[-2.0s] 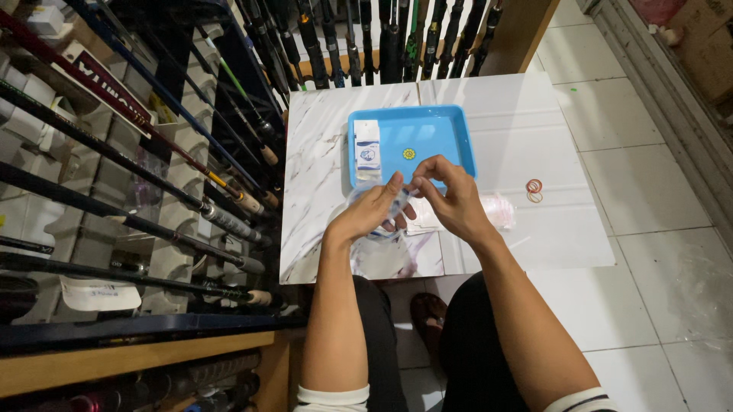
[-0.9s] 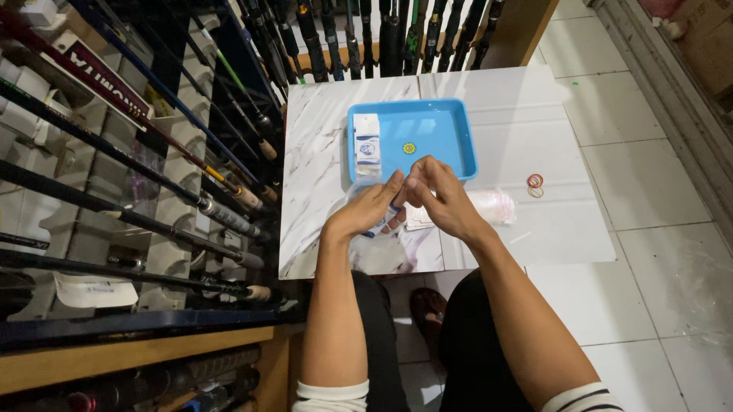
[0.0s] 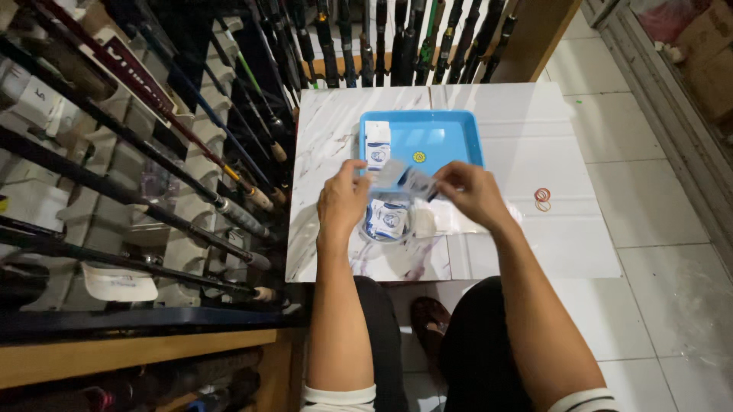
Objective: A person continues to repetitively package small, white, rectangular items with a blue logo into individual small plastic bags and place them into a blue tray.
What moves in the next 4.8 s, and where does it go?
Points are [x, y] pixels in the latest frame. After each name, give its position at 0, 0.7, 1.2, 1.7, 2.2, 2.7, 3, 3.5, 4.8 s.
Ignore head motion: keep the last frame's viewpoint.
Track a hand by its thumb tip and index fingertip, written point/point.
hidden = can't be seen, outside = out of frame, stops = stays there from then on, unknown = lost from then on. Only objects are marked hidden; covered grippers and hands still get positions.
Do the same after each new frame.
white and blue logo card in clear bag: [412, 181] [382, 149] [381, 151] [377, 150] [376, 148] [380, 144] stops
left hand: [366, 179]/[365, 167] [365, 190]/[363, 180] [366, 190]/[361, 181] [366, 190]/[362, 180] [368, 191]/[365, 182] [417, 191]/[434, 189] [419, 184]/[431, 178] [391, 166]/[400, 154] [403, 236]/[403, 202]
right hand: [439, 188]/[435, 178] [390, 154]/[394, 147] [387, 158]/[390, 145] [374, 169]/[382, 138] [384, 162]/[386, 146] [400, 196]/[396, 193] [396, 224]/[392, 213] [394, 233]/[392, 216] [442, 222]/[449, 212]

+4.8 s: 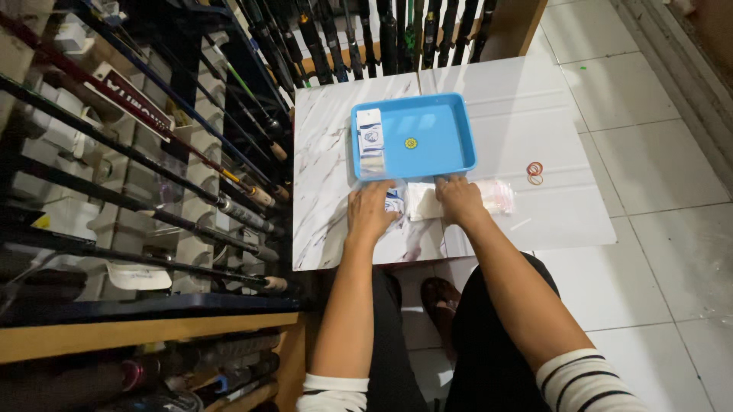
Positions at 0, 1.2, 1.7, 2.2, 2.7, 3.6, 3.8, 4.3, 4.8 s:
small clear plastic bag: hidden [394, 161] [373, 164] [369, 162] [383, 161] stops
left hand: [397, 217]/[394, 185] [374, 166]/[373, 143] [376, 165]/[370, 146] [361, 156]/[350, 137] [378, 159]/[366, 138] [390, 159]/[378, 137] stops
right hand: [436, 202]/[442, 191] [423, 176]/[422, 166] [391, 190]/[386, 170] [380, 207]/[383, 190] [405, 154]/[410, 152] [426, 132]/[426, 125] stops

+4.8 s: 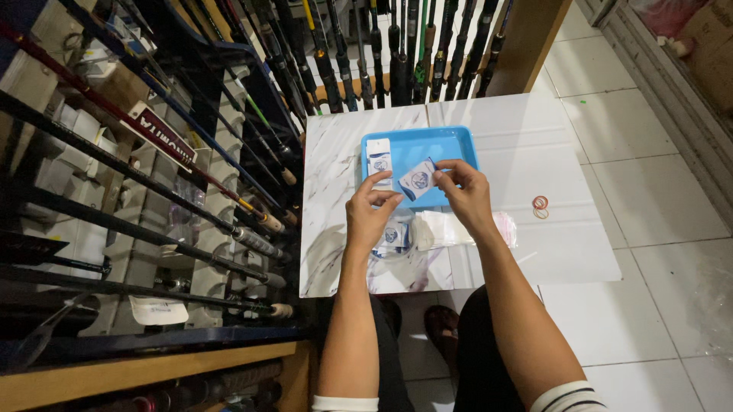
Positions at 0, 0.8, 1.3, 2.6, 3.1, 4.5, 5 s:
white card with blue logo: [418, 180] [418, 178] [418, 179] [401, 214] [403, 224] [405, 214] [405, 163]
small clear plastic bag: [393, 200] [391, 200] [391, 201] [396, 221] [399, 227] [393, 213] [404, 168]
left hand: [400, 198]/[391, 174] [398, 195]/[390, 173] [399, 194]/[391, 171] [416, 217]/[419, 216] [406, 196]/[420, 227] [389, 197]/[379, 181] [362, 188]/[358, 176]
right hand: [435, 174]/[436, 167] [433, 171]/[434, 165] [434, 174]/[435, 165] [412, 196]/[412, 191] [408, 199]/[412, 197] [418, 207]/[414, 201] [421, 165]/[419, 155]

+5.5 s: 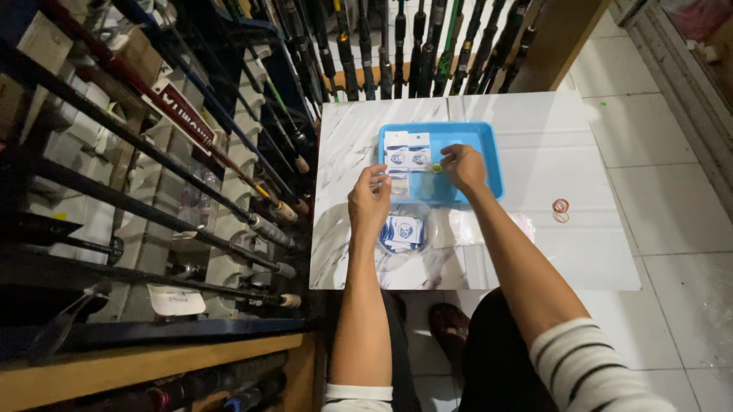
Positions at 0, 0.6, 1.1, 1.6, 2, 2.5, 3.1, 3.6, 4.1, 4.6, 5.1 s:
white card with blue logo: hidden hidden hidden hidden hidden hidden hidden [419, 210] [461, 181] [457, 195] [455, 198]
small clear plastic bag: hidden hidden hidden [431, 202] [428, 190] [405, 189] [392, 193] [396, 193] [420, 191] [417, 204] [418, 208]
left hand: [386, 182]/[385, 168] [385, 183]/[385, 169] [387, 186]/[388, 172] [444, 220]/[439, 178] [416, 198]/[408, 170] [387, 179]/[390, 170] [381, 175]/[368, 165] [389, 176]/[374, 158] [412, 190]/[407, 164] [424, 201]/[420, 169] [427, 205]/[425, 172]
right hand: [449, 165]/[442, 152] [471, 246]/[464, 228] [474, 234]/[467, 234] [452, 210]/[448, 202] [452, 183]/[451, 174] [420, 221]/[425, 187] [407, 244]/[408, 222] [416, 228]/[420, 198] [464, 187]/[468, 161] [457, 190]/[458, 174] [456, 193]/[455, 177]

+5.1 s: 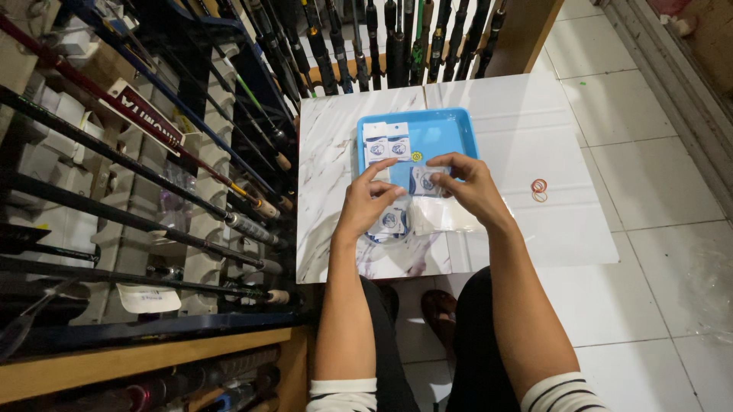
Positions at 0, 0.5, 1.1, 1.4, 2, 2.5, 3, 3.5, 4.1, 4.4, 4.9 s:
white card with blue logo: [428, 182] [427, 185] [422, 188] [416, 193] [408, 193] [411, 191] [414, 202] [410, 208] [405, 221] [403, 222] [411, 205]
small clear plastic bag: [393, 195] [391, 194] [391, 194] [394, 198] [395, 200] [400, 210] [406, 212] [401, 220] [400, 225] [399, 226] [405, 204]
left hand: [401, 191]/[397, 158] [400, 188]/[395, 156] [402, 188]/[399, 159] [404, 190]/[401, 160] [406, 185]/[403, 160] [419, 209]/[418, 180] [417, 181]/[428, 193] [415, 179]/[423, 202] [426, 178]/[430, 196] [417, 185]/[425, 201] [413, 209]/[414, 183]
right hand: [429, 177]/[427, 162] [430, 180]/[424, 167] [429, 182]/[422, 172] [423, 186]/[419, 173] [419, 180]/[415, 173] [428, 171]/[426, 165] [423, 180]/[423, 174] [418, 184]/[422, 180] [417, 190]/[418, 187] [422, 189]/[418, 184] [419, 197]/[413, 185]

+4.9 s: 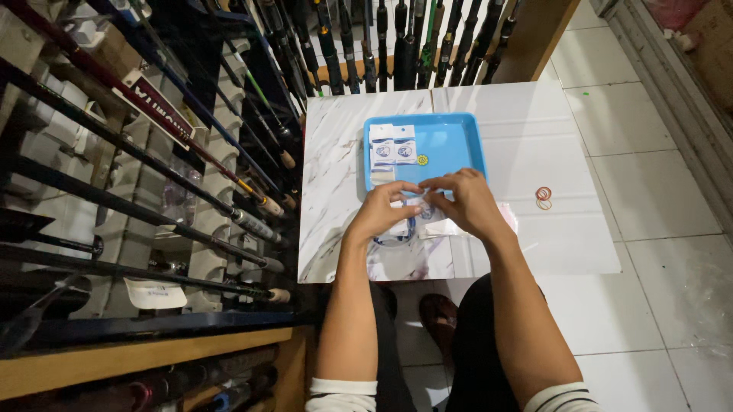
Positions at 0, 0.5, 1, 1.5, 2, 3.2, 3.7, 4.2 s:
white card with blue logo: [421, 208] [422, 147] [400, 144] [399, 147] [398, 147] [405, 152] stops
small clear plastic bag: [415, 207] [426, 154] [403, 152] [402, 155] [401, 155] [406, 161] stops
small clear plastic bag: hidden hidden hidden hidden hidden hidden [439, 219] [421, 201]
left hand: [420, 212]/[422, 186] [377, 192]/[375, 180] [378, 193]/[376, 180] [377, 193]/[376, 180] [378, 191]/[374, 179] [373, 199]/[371, 184] [374, 199]/[372, 186] [432, 209]/[429, 173]
right hand: [428, 200]/[422, 188] [439, 146]/[442, 135] [415, 143]/[421, 134] [409, 148]/[416, 138] [411, 148]/[412, 142] [448, 217]/[450, 217] [443, 232]/[446, 216] [424, 211]/[430, 184]

